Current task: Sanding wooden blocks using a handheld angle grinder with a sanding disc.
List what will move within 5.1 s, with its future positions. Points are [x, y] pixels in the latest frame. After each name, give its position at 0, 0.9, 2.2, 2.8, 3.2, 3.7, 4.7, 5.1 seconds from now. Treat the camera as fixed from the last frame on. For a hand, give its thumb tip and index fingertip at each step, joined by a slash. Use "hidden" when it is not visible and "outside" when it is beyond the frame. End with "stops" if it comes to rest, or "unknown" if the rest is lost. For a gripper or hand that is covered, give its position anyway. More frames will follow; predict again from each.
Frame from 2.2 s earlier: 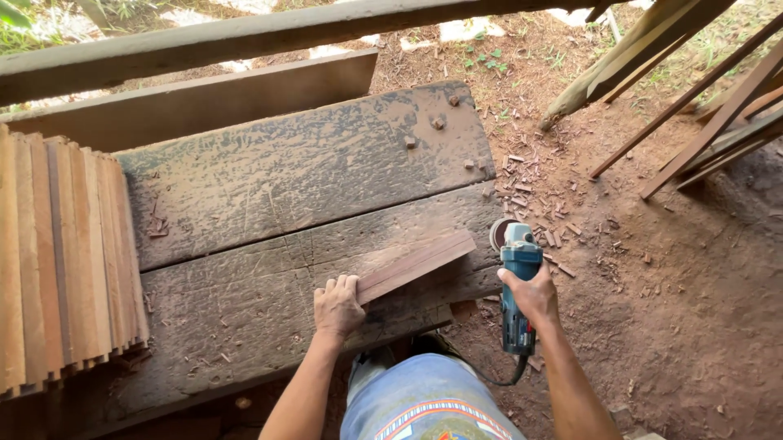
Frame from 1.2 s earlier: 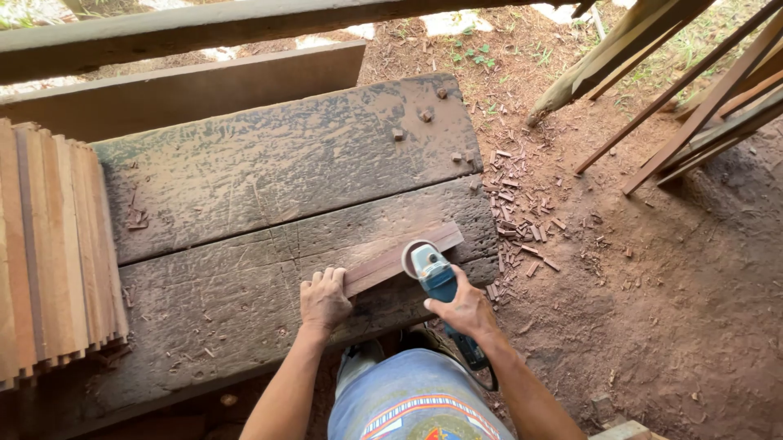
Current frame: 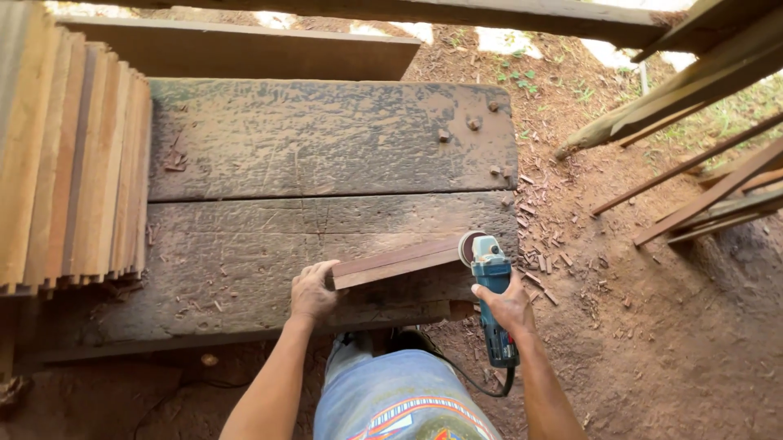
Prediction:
blue angle grinder: [493, 291] [409, 298] [401, 298] [462, 288] [421, 295] [380, 300] [474, 286] [473, 285]
reddish wooden block: [404, 265] [414, 261] stops
reddish wooden block: [401, 254] [410, 250] stops
left hand: [341, 291]/[337, 259] [349, 287]/[342, 264] [350, 291]/[344, 264] [360, 289]/[346, 261] [363, 287]/[351, 264] [361, 279]/[352, 259] [358, 288]/[350, 264] [354, 289]/[347, 262]
right hand: [470, 290]/[497, 270] [384, 305]/[414, 271] [375, 312]/[400, 281] [436, 292]/[464, 270] [394, 298]/[424, 267] [357, 313]/[383, 276] [446, 283]/[473, 267] [449, 281]/[475, 267]

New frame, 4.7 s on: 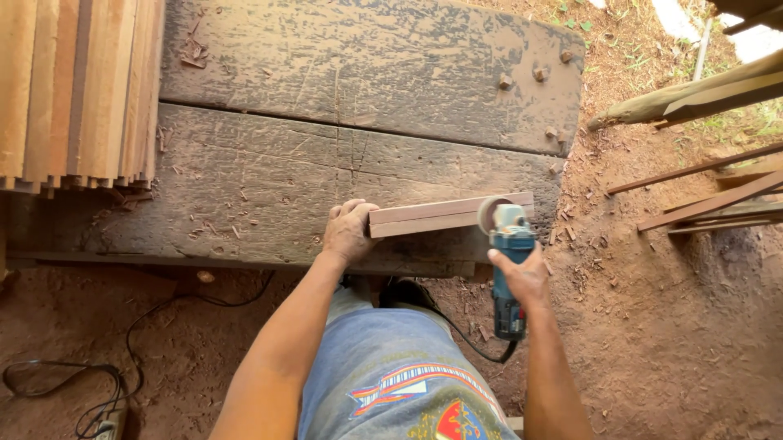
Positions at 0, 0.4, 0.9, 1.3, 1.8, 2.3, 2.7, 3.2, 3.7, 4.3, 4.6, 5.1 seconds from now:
blue angle grinder: [511, 263] [509, 261] [457, 261] [410, 259] [490, 261] [466, 261] [417, 261] [416, 260] [402, 261] [452, 253] [470, 253] [519, 257]
reddish wooden block: [451, 221] [446, 223] [450, 219] [454, 220] [451, 220] [446, 222] [445, 219] [443, 221] [443, 222] [443, 221] [439, 222] [432, 223]
reddish wooden block: [450, 208] [445, 209] [449, 206] [452, 207] [449, 207] [444, 207] [445, 206] [441, 209] [442, 208] [443, 206] [439, 207] [432, 209]
right hand: [485, 254]/[512, 243] [486, 253]/[512, 243] [430, 260]/[463, 235] [389, 273]/[418, 238] [464, 258]/[496, 240] [441, 259]/[471, 240] [391, 265]/[423, 231] [390, 265]/[422, 232] [376, 268]/[407, 233] [430, 255]/[459, 229] [452, 252]/[479, 230] [498, 249]/[523, 237]

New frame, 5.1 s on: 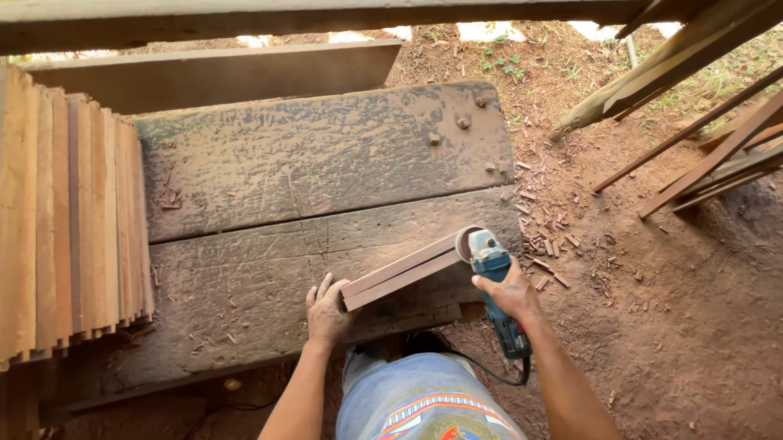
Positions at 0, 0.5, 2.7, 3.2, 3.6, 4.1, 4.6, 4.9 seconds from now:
blue angle grinder: [495, 281] [509, 282] hidden [554, 305] [530, 315] [501, 305] [455, 301] [406, 309]
reddish wooden block: [414, 274] [428, 266] [345, 213] [346, 227] [378, 251] [415, 278] [420, 277] [426, 274]
reddish wooden block: [409, 262] [423, 254] [339, 203] [296, 215] stops
left hand: [362, 308]/[349, 284] [391, 309]/[369, 262] [315, 257]/[290, 224] [330, 270]/[306, 247] [361, 282]/[346, 249] [360, 316]/[351, 272] stops

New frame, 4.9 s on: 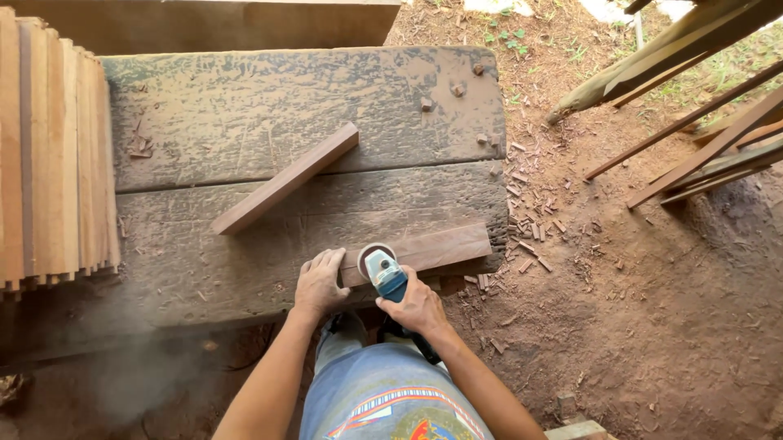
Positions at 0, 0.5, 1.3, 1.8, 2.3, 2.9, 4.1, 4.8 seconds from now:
blue angle grinder: [393, 287] [442, 287] [439, 282] [389, 285] [459, 270] [507, 264] [413, 284] [481, 272]
right hand: [379, 300]/[401, 271] [424, 291]/[449, 268] [416, 282]/[445, 261] [371, 293]/[397, 263] [438, 270]/[464, 250] [487, 255]/[514, 247] [402, 298]/[422, 271] [464, 270]/[486, 252]

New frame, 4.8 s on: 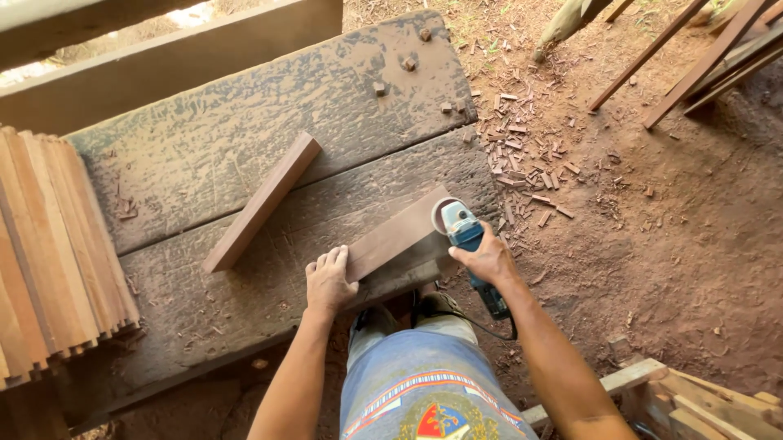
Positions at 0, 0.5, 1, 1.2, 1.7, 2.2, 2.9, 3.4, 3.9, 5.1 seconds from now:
blue angle grinder: [471, 248] [483, 247] [442, 263] [417, 270] [417, 276] [487, 262] [410, 267] [441, 250] [520, 265] [486, 267]
reddish wooden block: [393, 236] [390, 243] [378, 248] [378, 247] [378, 251] [379, 244] [390, 242] [388, 243] [353, 251] [406, 235]
left hand: [355, 285]/[344, 247] [338, 291]/[327, 250] [326, 292]/[320, 253] [323, 290]/[319, 253] [321, 291]/[321, 255] [324, 288]/[323, 253] [343, 290]/[328, 256] [343, 291]/[327, 257] [333, 310]/[300, 288] [381, 282]/[355, 243]
right hand: [451, 251]/[474, 226] [458, 247]/[483, 224] [424, 268]/[445, 238] [401, 280]/[421, 249] [401, 289]/[422, 256] [460, 260]/[488, 242] [385, 282]/[408, 246] [409, 258]/[435, 230] [509, 251]/[522, 249] [469, 266]/[484, 248]

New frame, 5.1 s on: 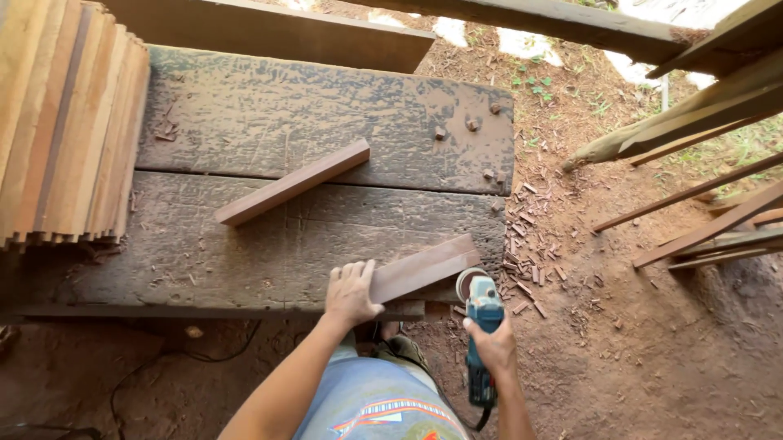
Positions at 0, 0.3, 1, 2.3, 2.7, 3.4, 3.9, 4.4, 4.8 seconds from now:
blue angle grinder: [483, 330] [475, 299] [414, 307] [485, 303] [482, 307] [501, 362] [498, 311] [477, 315] [437, 325]
reddish wooden block: [418, 270] [400, 279] [401, 275] [373, 271] [409, 279] [406, 283] [392, 294] [392, 298] [398, 291]
left hand: [377, 304]/[369, 257] [342, 320]/[336, 278] [337, 315]/[332, 275] [311, 314]/[308, 277] [358, 336]/[342, 291] [360, 334]/[346, 295] [336, 343]/[331, 307] [325, 343]/[332, 305] [330, 338]/[336, 300]
right hand: [469, 322]/[487, 312] [449, 292]/[481, 278] [390, 310]/[417, 286] [462, 292]/[490, 283] [458, 302]/[481, 283] [486, 352]/[503, 342] [471, 322]/[500, 289] [455, 321]/[476, 292] [420, 336]/[439, 302]

